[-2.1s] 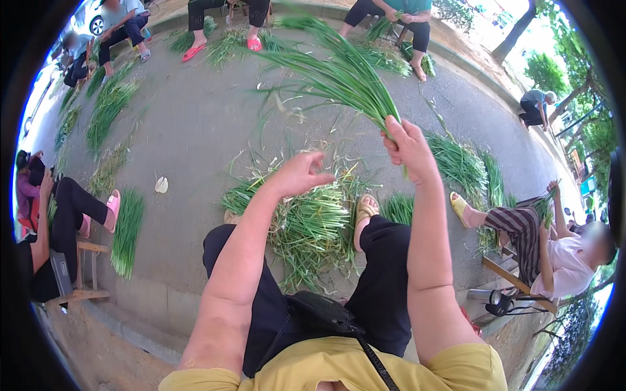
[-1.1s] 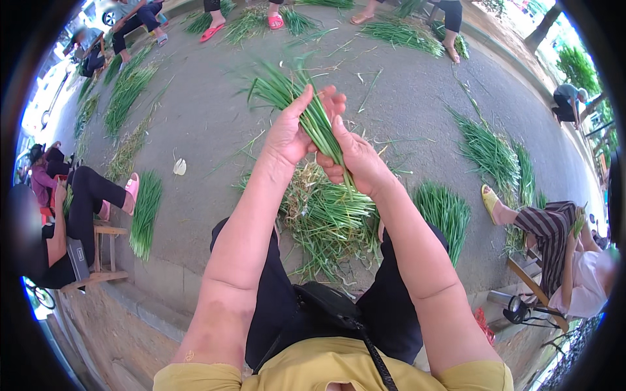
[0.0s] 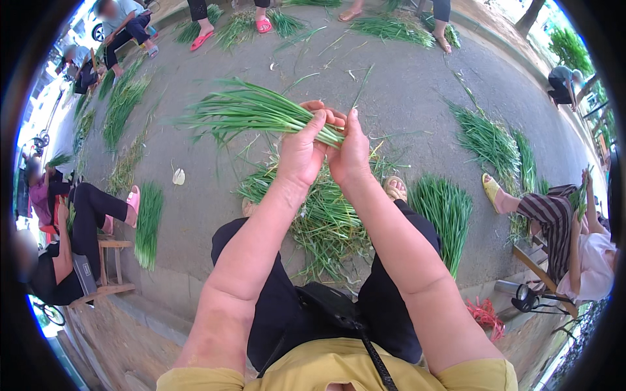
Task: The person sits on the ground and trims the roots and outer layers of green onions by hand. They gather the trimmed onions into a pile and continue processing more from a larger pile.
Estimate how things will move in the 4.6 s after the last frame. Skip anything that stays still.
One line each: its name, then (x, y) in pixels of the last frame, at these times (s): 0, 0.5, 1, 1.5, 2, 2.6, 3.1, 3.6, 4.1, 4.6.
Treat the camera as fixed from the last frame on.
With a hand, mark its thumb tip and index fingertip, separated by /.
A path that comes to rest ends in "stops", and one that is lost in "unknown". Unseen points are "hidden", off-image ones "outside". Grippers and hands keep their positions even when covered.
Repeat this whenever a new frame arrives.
bunch of green onions: (272, 112) (266, 102) (256, 100) (255, 93) (248, 105) (256, 101) (254, 100) (257, 95) (264, 98) (266, 99)
left hand: (321, 111)/(316, 100) (303, 106)/(302, 84) (296, 101)/(293, 84) (304, 99)/(299, 82) (272, 91)/(277, 85) (281, 95)/(289, 91) (277, 96)/(285, 91) (285, 97)/(296, 90) (293, 102)/(303, 90) (296, 103)/(298, 93)
right hand: (358, 109)/(328, 108) (323, 112)/(318, 117) (320, 131)/(324, 118) (307, 139)/(312, 130) (342, 112)/(340, 107) (314, 126)/(314, 112) (361, 91)/(359, 95) (326, 118)/(315, 123) (312, 134)/(306, 141) (326, 128)/(313, 136)

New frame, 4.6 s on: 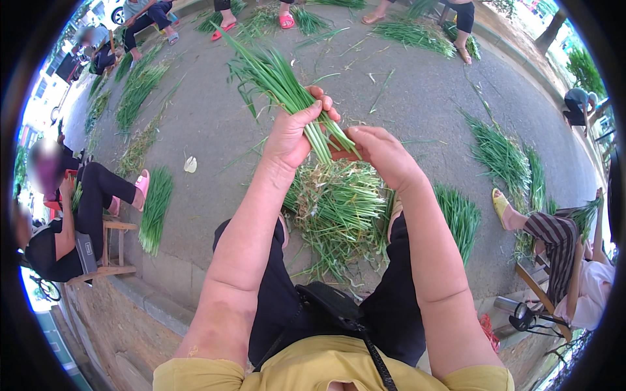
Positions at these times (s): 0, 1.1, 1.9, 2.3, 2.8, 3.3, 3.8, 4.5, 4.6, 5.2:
bunch of green onions: (291, 96) (331, 99) (365, 83) (369, 85) (370, 85) (359, 89) (343, 95) (327, 104) (318, 111) (287, 98)
left hand: (321, 103)/(324, 92) (303, 87)/(343, 94) (350, 116)/(344, 102) (233, 89)/(238, 89) (327, 93)/(324, 89) (347, 110)/(345, 106) (353, 139)/(350, 136) (311, 87)/(330, 105) (308, 87)/(326, 101) (307, 91)/(311, 88)
right hand: (349, 131)/(335, 137) (336, 138)/(335, 149) (357, 115)/(355, 124) (363, 112)/(359, 121) (367, 115)/(362, 120) (345, 133)/(348, 121) (341, 140)/(351, 123) (350, 138)/(349, 114) (347, 141)/(341, 116) (321, 145)/(327, 112)

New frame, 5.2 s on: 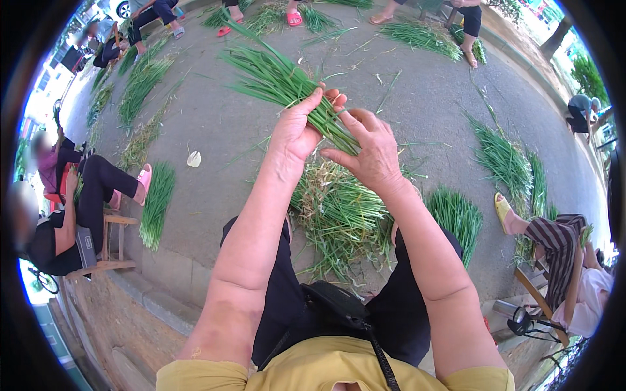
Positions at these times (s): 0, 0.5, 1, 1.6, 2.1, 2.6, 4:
bunch of green onions: (298, 96) (301, 96) (285, 99) (322, 95) (319, 107) (305, 100) (296, 97)
left hand: (319, 90)/(323, 86) (320, 92)/(323, 89) (300, 87)/(302, 82) (348, 112)/(348, 99) (337, 103)/(339, 102) (326, 101)/(322, 95) (317, 94)/(309, 83)
right hand: (332, 144)/(340, 111) (384, 105)/(383, 102) (461, 104)/(467, 104) (359, 114)/(357, 122) (373, 108)/(370, 108) (412, 106)/(406, 104) (365, 131)/(355, 129)

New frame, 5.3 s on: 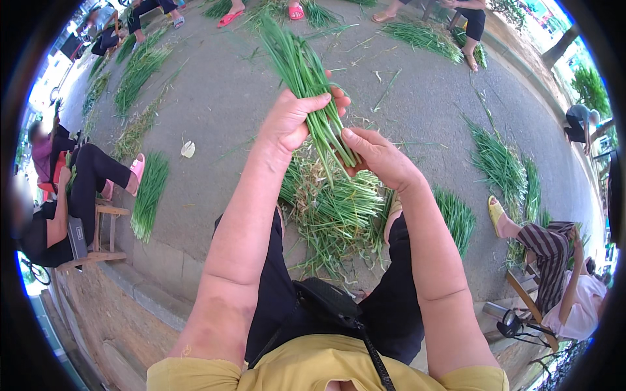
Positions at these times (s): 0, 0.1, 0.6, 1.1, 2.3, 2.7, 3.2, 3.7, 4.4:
bunch of green onions: (311, 93) (318, 89) (311, 98) (370, 94) (407, 97) (405, 86) (372, 89) (355, 95) (371, 90)
left hand: (330, 93)/(333, 76) (336, 96)/(339, 79) (323, 85)/(328, 75) (344, 88)/(352, 102) (371, 121)/(369, 129) (372, 125)/(370, 131) (361, 103)/(354, 93) (328, 94)/(320, 83) (348, 104)/(337, 85)
right hand: (344, 134)/(335, 144) (340, 135)/(334, 150) (328, 144)/(328, 156) (369, 107)/(362, 119) (382, 99)/(387, 111) (372, 104)/(377, 108) (361, 120)/(354, 126) (366, 128)/(379, 127) (374, 118)/(376, 125)

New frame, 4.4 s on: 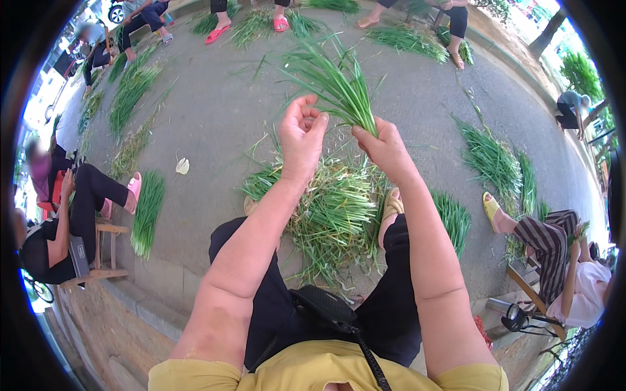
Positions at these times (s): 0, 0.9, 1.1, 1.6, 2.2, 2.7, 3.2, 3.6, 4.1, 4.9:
bunch of green onions: (349, 100) (336, 104) (344, 97) (291, 112) (274, 98) (292, 105) (299, 109) (304, 111) (295, 107) (349, 138)
left hand: (327, 116)/(316, 98) (239, 95)/(242, 103) (291, 104)/(274, 122) (308, 102)/(316, 96) (285, 91)/(287, 65) (310, 103)/(314, 77) (326, 112)/(331, 91) (325, 110)/(333, 91) (323, 115)/(327, 82) (321, 154)/(325, 98)
right hand: (353, 128)/(356, 134) (355, 135)/(367, 136) (372, 129)/(380, 129) (331, 155)/(328, 121) (341, 130)/(332, 125) (331, 140)/(334, 121) (334, 141)/(333, 130) (371, 109)/(370, 106) (382, 107)/(396, 98) (334, 126)/(323, 128)

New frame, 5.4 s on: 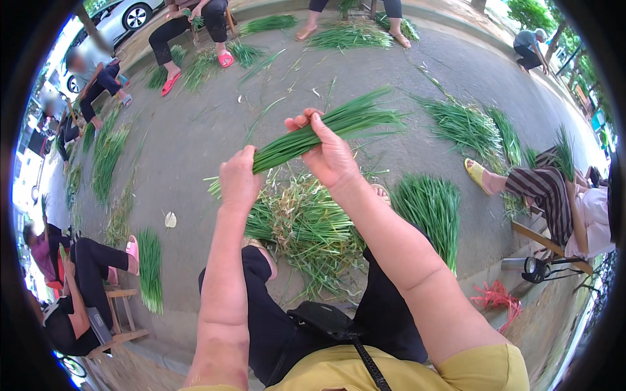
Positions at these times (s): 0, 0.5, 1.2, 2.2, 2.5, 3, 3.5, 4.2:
bunch of green onions: (305, 139) (313, 138) (235, 156) (271, 147) (267, 151) (297, 149) (321, 177) (276, 169)
left hand: (251, 166)/(255, 150) (281, 161)/(275, 136) (227, 137)/(260, 124) (227, 158)/(208, 143) (252, 160)/(238, 150) (227, 166)/(234, 168) (236, 182)/(230, 175) (254, 211)/(258, 175)
right hand: (317, 114)/(309, 113) (289, 134)/(282, 128) (276, 172)/(270, 176) (273, 182)/(267, 185) (274, 189)/(271, 190) (294, 167)/(285, 179) (313, 198)/(313, 206) (285, 202)/(282, 220)

